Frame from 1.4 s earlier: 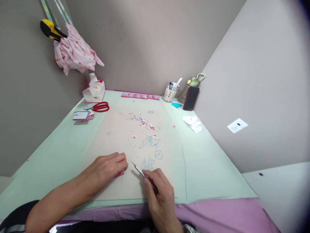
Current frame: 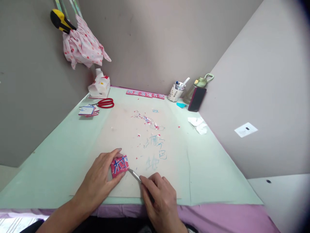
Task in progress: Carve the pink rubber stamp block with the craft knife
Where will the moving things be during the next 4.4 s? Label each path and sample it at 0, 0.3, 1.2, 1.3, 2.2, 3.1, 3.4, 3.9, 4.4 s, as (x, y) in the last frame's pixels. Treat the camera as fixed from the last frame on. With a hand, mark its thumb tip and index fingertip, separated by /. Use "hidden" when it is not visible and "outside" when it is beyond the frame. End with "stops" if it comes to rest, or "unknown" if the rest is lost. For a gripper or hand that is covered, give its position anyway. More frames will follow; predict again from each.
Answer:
craft knife: (139, 180) (140, 180) (140, 179) (141, 175) (139, 181) (140, 180) (146, 177) (140, 181) (140, 180)
left hand: (122, 168)/(121, 150) (122, 168)/(120, 150) (121, 168)/(120, 152) (121, 168)/(120, 152) (121, 168)/(120, 152) (121, 168)/(120, 152) (121, 169)/(120, 152) (121, 169)/(120, 153) (123, 170)/(124, 157)
right hand: (145, 183)/(140, 181) (145, 184)/(139, 180) (147, 182)/(140, 177) (147, 181)/(141, 176) (145, 185)/(139, 180) (145, 183)/(138, 180) (150, 179)/(143, 176) (145, 183)/(139, 181) (145, 183)/(138, 181)

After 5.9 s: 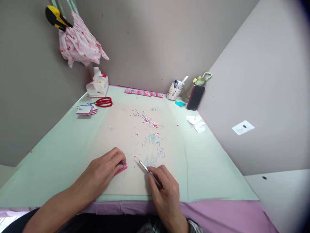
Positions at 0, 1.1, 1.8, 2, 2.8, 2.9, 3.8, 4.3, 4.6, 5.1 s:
pink rubber stamp block: (122, 168) hidden (119, 165) (118, 160) (114, 163) stops
craft knife: (147, 170) (147, 170) (153, 168) (150, 168) (133, 174) (133, 173) (130, 171) stops
left hand: (123, 162)/(125, 168) (121, 164)/(125, 169) (124, 144)/(129, 134) (125, 160)/(125, 138) (118, 164)/(117, 146) (118, 165)/(117, 145) (117, 165)/(117, 146) (117, 165)/(117, 147) stops
right hand: (152, 174)/(146, 171) (152, 173)/(146, 171) (156, 171)/(152, 167) (152, 172)/(148, 167) (137, 176)/(133, 170) (138, 176)/(132, 170) (140, 177)/(131, 166) (140, 176)/(130, 165) (140, 176)/(131, 164) (139, 174)/(130, 164)

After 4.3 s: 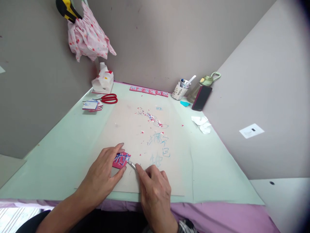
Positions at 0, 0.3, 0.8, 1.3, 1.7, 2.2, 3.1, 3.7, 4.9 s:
left hand: (123, 163)/(124, 144) (123, 163)/(124, 145) (124, 162)/(124, 147) (123, 162)/(123, 149) (123, 162)/(123, 149) (123, 162)/(123, 150) (123, 163)/(123, 150) (123, 163)/(123, 150) (124, 155)/(130, 145)

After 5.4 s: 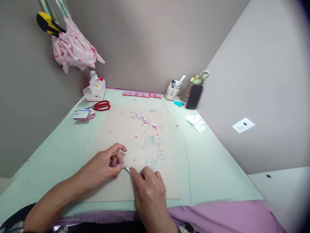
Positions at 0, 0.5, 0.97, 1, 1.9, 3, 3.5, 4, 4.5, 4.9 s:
craft knife: (129, 171) (132, 177) (132, 175) (132, 175) (131, 177) (129, 175) stops
left hand: (123, 164)/(126, 154) (113, 151)/(110, 143) (117, 167)/(115, 146) (116, 169)/(114, 148) (117, 171)/(117, 153) stops
right hand: (141, 177)/(131, 167) (136, 178)/(131, 171) (136, 178)/(131, 171) (136, 178)/(131, 171) (137, 182)/(130, 174) (137, 181)/(130, 173) (138, 180)/(130, 173) stops

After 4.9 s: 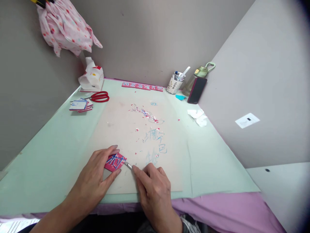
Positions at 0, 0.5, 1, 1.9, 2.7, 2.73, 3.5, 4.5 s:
craft knife: (132, 168) (132, 168) (132, 170) (133, 172) (134, 172) (134, 172) (142, 168) (143, 168)
left hand: (119, 165)/(117, 148) (117, 165)/(118, 149) (117, 166)/(120, 150) (116, 166)/(119, 150) (117, 166)/(119, 150) (117, 166)/(119, 150) (122, 162)/(123, 146) (123, 162)/(126, 149)
right hand: (141, 172)/(132, 166) (142, 172)/(132, 165) (140, 174)/(131, 167) (141, 173)/(132, 169) (142, 173)/(132, 172) (141, 172)/(132, 172) (146, 171)/(139, 167) (149, 171)/(141, 168)

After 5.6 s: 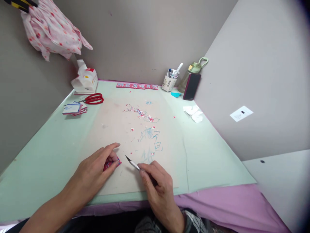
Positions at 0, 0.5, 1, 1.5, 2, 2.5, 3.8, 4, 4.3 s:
craft knife: (138, 168) (139, 167) (131, 171) (127, 172) stops
left hand: (118, 160)/(118, 147) (115, 146)/(113, 133) (109, 169)/(110, 151) stops
right hand: (144, 171)/(136, 169) (144, 170)/(138, 167) (136, 176)/(130, 170) (134, 179)/(126, 171) stops

